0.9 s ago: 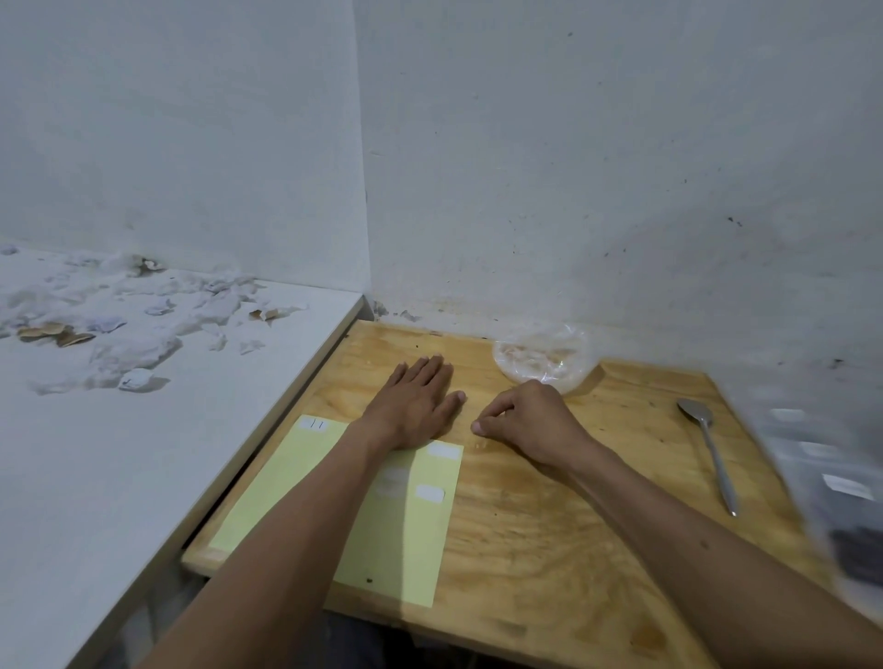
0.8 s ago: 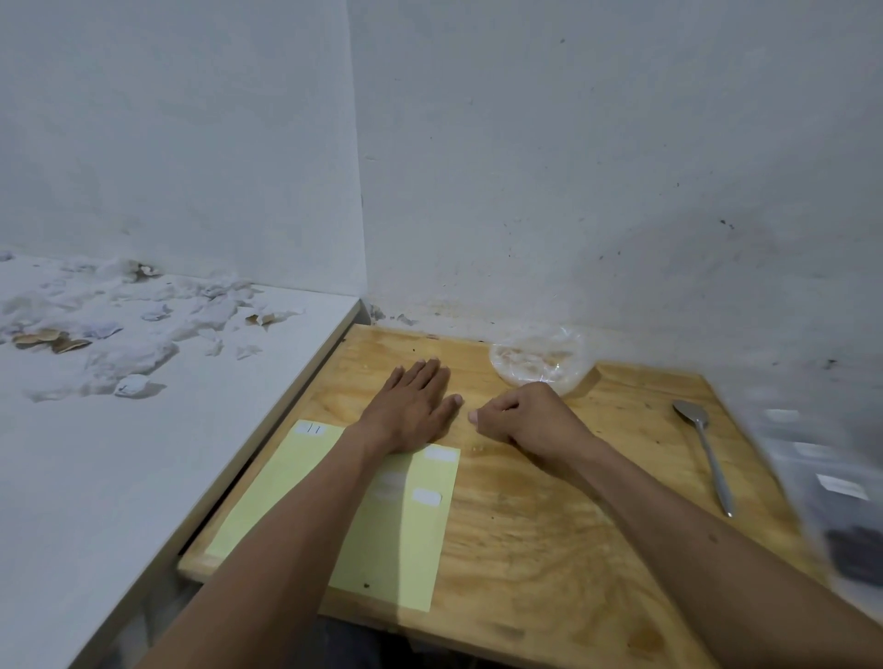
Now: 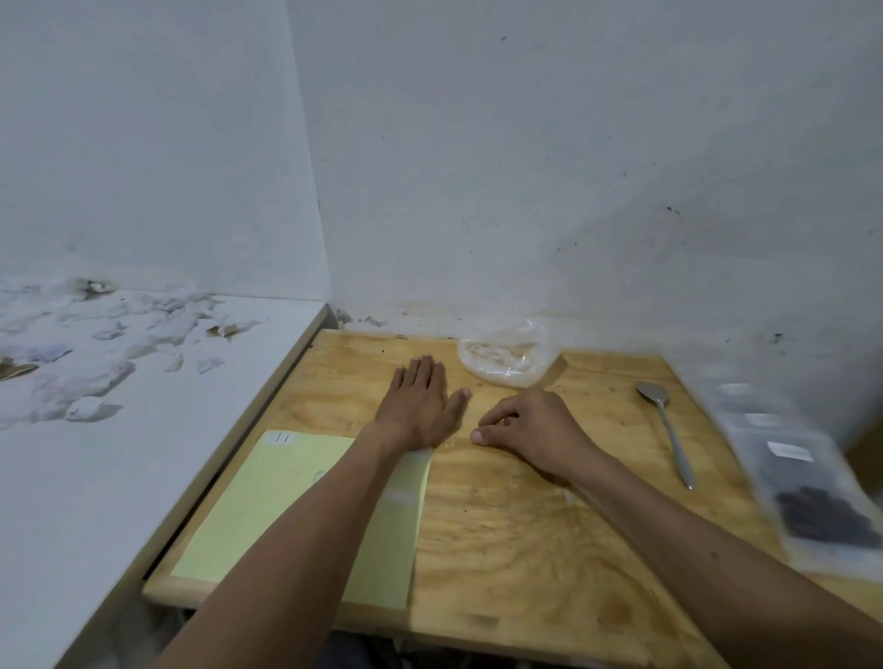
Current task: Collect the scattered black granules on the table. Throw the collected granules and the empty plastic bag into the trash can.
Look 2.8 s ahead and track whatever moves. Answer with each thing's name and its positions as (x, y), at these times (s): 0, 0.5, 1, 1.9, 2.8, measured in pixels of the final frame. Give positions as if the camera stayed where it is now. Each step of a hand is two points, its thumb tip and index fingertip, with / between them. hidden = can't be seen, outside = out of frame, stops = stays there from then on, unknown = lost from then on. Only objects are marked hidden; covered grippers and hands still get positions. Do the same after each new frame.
clear plastic bag: (506, 356) (506, 356) (506, 356) (739, 355) outside
left hand: (463, 389)/(436, 360) (462, 390)/(435, 361) (511, 392)/(465, 318) (733, 387)/(691, 348) outside
right hand: (469, 436)/(476, 429) (472, 424)/(500, 434) (533, 404)/(530, 407) (800, 467)/(789, 465) outside

